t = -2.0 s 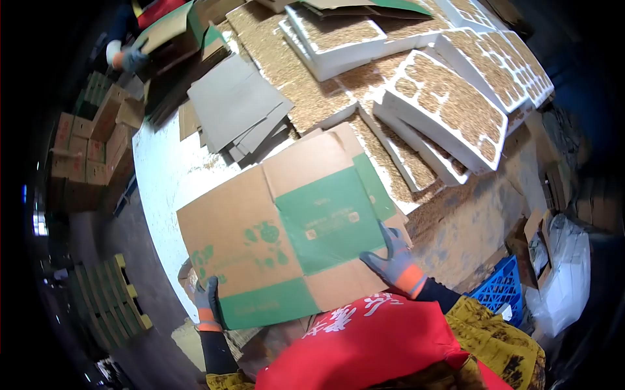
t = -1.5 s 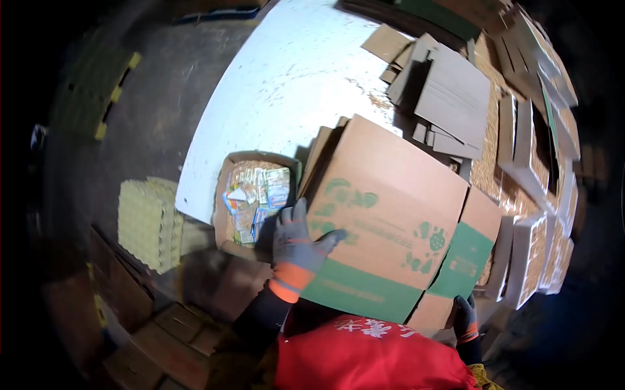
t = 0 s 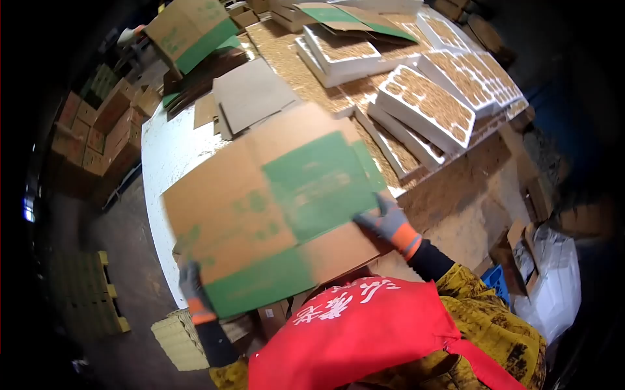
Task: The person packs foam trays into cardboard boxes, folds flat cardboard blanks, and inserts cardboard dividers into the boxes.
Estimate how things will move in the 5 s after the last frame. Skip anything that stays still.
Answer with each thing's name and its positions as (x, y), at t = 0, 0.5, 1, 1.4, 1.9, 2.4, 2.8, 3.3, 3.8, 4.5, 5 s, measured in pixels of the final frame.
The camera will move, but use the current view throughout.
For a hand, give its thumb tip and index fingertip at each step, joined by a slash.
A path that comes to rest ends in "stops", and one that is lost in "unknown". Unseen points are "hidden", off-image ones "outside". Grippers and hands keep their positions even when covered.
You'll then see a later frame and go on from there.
flat brown and green box blank: (275, 210) (282, 365) (331, 353) (286, 340) (299, 325) stops
small cardboard box of leaflets: (203, 265) (203, 265) (203, 265) (203, 265) (203, 265) (203, 265) (203, 265) (184, 259) (177, 261) stops
thick stack of flat box blanks: hidden (290, 209) (290, 209) (290, 209) (290, 209) (295, 206) (311, 201) (307, 201) (307, 200) (319, 217) (282, 201)
left hand: (191, 264)/(193, 253) outside outside (312, 381)/(314, 383) (258, 307)/(238, 300) (220, 227)/(215, 234) (239, 240)/(224, 241) (207, 273)/(198, 269) (248, 249)/(226, 250) (237, 248)/(245, 240) (214, 269)/(204, 252)
right hand: (356, 217)/(367, 193) (316, 339)/(298, 312) (322, 326)/(316, 316) (293, 314)/(291, 304) (347, 308)/(334, 292) (365, 173)/(371, 159) (375, 161)/(373, 157) (371, 160)/(368, 158) (386, 164)/(385, 152) (378, 174)/(376, 175) (368, 146)/(358, 150)

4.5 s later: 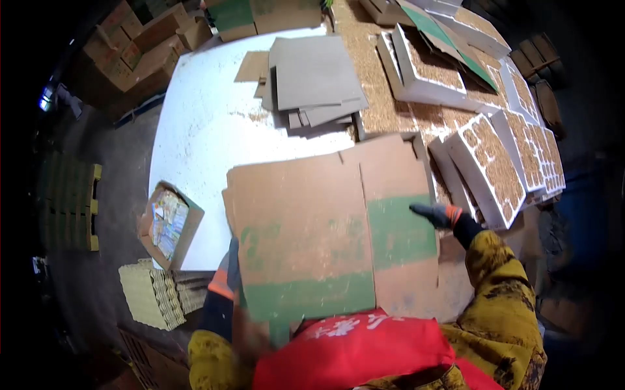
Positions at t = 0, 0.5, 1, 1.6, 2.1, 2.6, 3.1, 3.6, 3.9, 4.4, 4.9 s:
thick stack of flat box blanks: (337, 234) (310, 207) (316, 234) (305, 181) (306, 189) (300, 185) (321, 233) (317, 223) (310, 219) (306, 218) (304, 211)
left hand: (242, 248)/(253, 237) (210, 269)/(203, 240) (211, 285)/(202, 260) (216, 269)/(209, 243) (194, 265)/(208, 252) (218, 276)/(208, 245) (233, 245)/(242, 239) (237, 233)/(243, 228) (227, 231)/(233, 226) (210, 232)/(221, 225) (240, 269)/(229, 258)
right hand: (417, 217)/(412, 214) (424, 190)/(411, 188) (424, 229)/(419, 207) (409, 213)/(403, 193) (405, 219)/(400, 202) (405, 220)/(399, 198) (397, 216)/(396, 223) (398, 195)/(401, 193) (398, 194)/(401, 189) (416, 204)/(410, 194) (424, 198)/(417, 202)

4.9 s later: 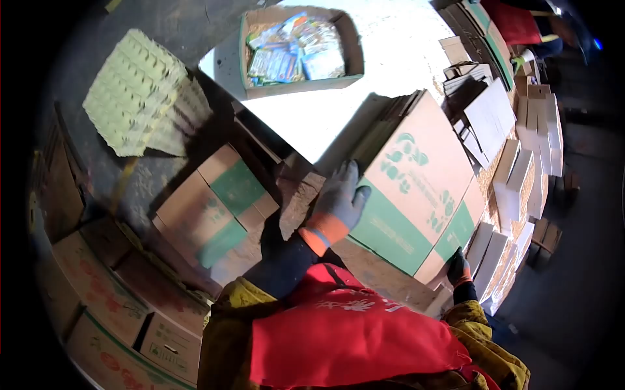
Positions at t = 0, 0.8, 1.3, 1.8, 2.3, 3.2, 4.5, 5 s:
thick stack of flat box blanks: (410, 185) (409, 181) (409, 182) (423, 195) (443, 225) (443, 225) (443, 225) (440, 218)
thin bundle of flat box blanks: hidden hidden hidden hidden (427, 211) (540, 160) (523, 231) (523, 231)
left hand: (367, 190)/(352, 163) (350, 212)/(346, 175) (350, 211)/(348, 178) (349, 210)/(345, 180) (345, 200)/(344, 174) (582, 117)/(604, 120) (351, 149)/(332, 137) (391, 160)/(377, 161)
right hand: (459, 249)/(451, 247) (461, 251)/(454, 247) (454, 262)/(456, 248) (461, 252)/(458, 249) (482, 267)/(475, 261) (562, 259)/(562, 247) (478, 264)/(485, 253) (458, 248)/(445, 240)

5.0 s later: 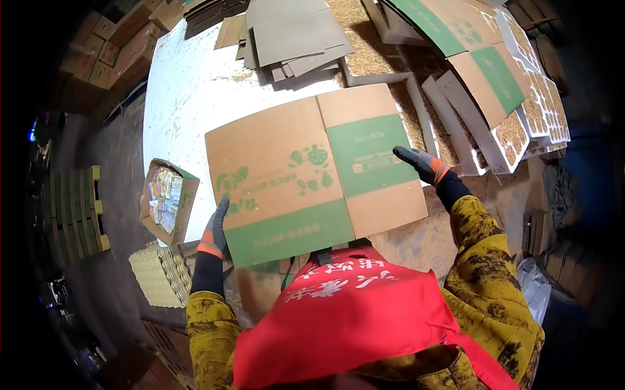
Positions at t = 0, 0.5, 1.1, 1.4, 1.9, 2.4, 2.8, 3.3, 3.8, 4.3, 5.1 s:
thick stack of flat box blanks: (314, 174) (286, 130) (317, 203) (301, 154) (305, 173) (291, 290) stops
brown and green cardboard box: (314, 172) (311, 168) (305, 162) (302, 159) (304, 172) (294, 122) (335, 302) (377, 353) (394, 264) (402, 209) (402, 223)
left hand: (227, 203)/(238, 201) (204, 239)/(189, 206) (207, 247)/(194, 230) (211, 233)/(204, 209) (231, 201)/(226, 194) (126, 209)/(110, 194) (165, 261)/(180, 238) (180, 278)/(177, 258) (311, 160)/(278, 149) (261, 181)/(265, 150) (216, 220)/(171, 155)
right hand: (398, 153)/(392, 153) (421, 158)/(410, 132) (420, 192)/(414, 167) (418, 173)/(408, 154) (390, 154)/(406, 140) (450, 126)/(443, 104) (501, 186)/(561, 163) (393, 318)/(392, 322) (448, 317)/(425, 289) (449, 226)/(458, 191) (470, 148)/(465, 112)

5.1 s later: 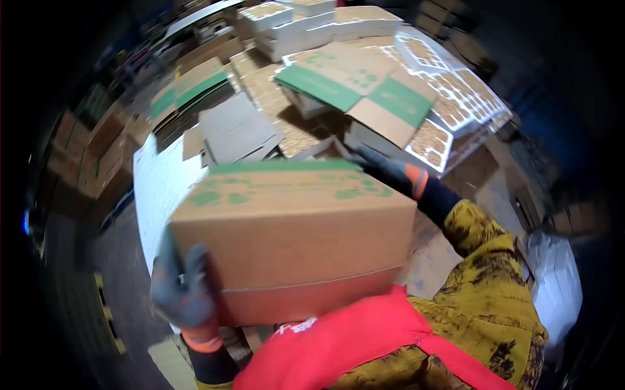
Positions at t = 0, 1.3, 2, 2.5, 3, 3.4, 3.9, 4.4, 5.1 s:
brown and green cardboard box: (291, 239) (273, 232) (273, 235) (292, 231) (296, 227) (292, 224) (279, 230) (275, 231) (283, 225)
white foam tray filled with husks: (425, 144) (420, 146) (441, 180) (411, 143) (284, 215) (284, 225) (287, 233) stops
white foam tray filled with husks: (391, 169) (391, 169) (391, 169) (391, 169) (391, 169) (391, 169) (391, 169) (401, 157) (419, 146)
left hand: (191, 246)/(170, 225) (203, 245)/(193, 226) (201, 251)/(189, 231) (207, 240)/(195, 223) (194, 251)/(195, 228) (209, 251)/(204, 235) (221, 249)/(197, 227) (208, 246)/(190, 230) (204, 237)/(192, 221)
right hand: (367, 175)/(354, 150) (433, 156)/(434, 151) (483, 204)/(474, 195) (495, 212)/(498, 188) (335, 210)/(325, 171) (337, 214)/(362, 205) (398, 181)/(396, 161) (426, 173)/(433, 167) (493, 209)/(489, 194)

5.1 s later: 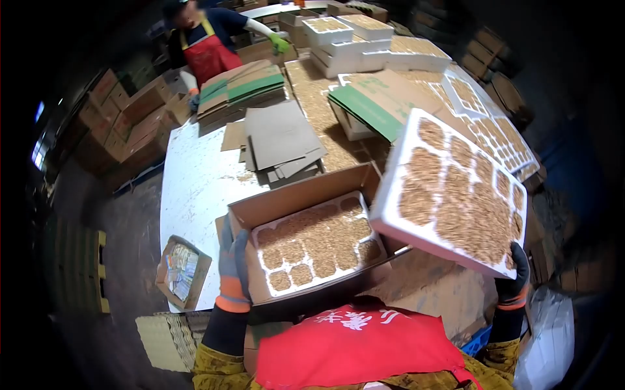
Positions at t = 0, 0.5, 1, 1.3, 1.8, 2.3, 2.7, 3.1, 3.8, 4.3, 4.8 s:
brown and green cardboard box: (312, 237) (315, 242) (315, 242) (315, 242) (315, 249) (312, 247) (324, 238) (324, 238) (324, 238) (313, 238) (324, 245)
white foam tray filled with husks: (454, 190) (313, 229) (314, 240) (319, 240) (319, 240) (319, 240) (319, 240) (319, 240) (319, 240) (319, 240) hidden
plain cardboard divider sheet: (281, 134) (281, 134) (281, 134) (281, 134) (278, 136) (313, 90) (390, 109) (378, 108) (298, 156) (319, 242) (322, 238)
left hand: (242, 232)/(231, 214) (224, 237)/(224, 222) (289, 279)/(283, 260) (289, 280)/(281, 266) (234, 242)/(214, 231) (234, 252)/(228, 236) (183, 276)/(180, 272) (186, 264)/(182, 267) (271, 248)/(270, 230) (242, 265)/(237, 244) (272, 262)/(268, 246)
right hand: (507, 258)/(506, 244) (374, 223)/(372, 182) (369, 236)/(372, 227) (340, 139)/(340, 144) (293, 147)/(313, 120) (349, 92)/(351, 92) (422, 123)/(422, 117) (423, 131)/(424, 123) (355, 192)/(338, 179) (367, 248)/(350, 241) (367, 230)/(366, 211)

